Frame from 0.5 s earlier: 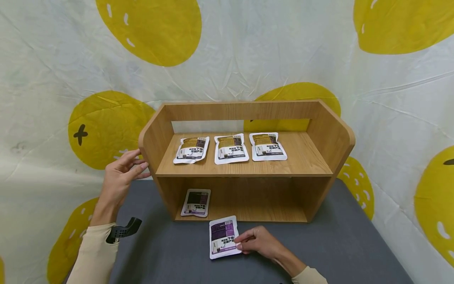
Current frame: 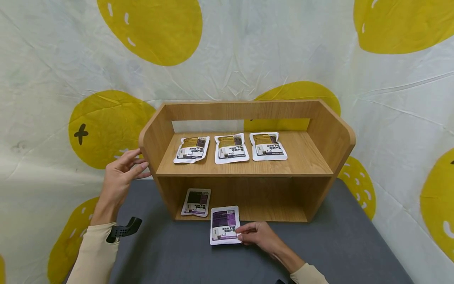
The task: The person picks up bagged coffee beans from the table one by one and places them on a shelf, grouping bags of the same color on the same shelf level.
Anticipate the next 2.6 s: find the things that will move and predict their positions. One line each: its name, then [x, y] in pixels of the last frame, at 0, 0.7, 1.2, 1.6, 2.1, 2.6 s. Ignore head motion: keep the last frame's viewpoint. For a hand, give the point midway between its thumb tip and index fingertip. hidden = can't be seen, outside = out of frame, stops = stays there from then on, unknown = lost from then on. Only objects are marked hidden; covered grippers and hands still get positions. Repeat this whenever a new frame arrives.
purple and white coffee bag: [225, 225] [228, 216] [226, 216] [225, 215] [226, 207] hidden
right hand: [241, 236] [243, 225] [242, 229] [240, 230] [241, 223] unknown

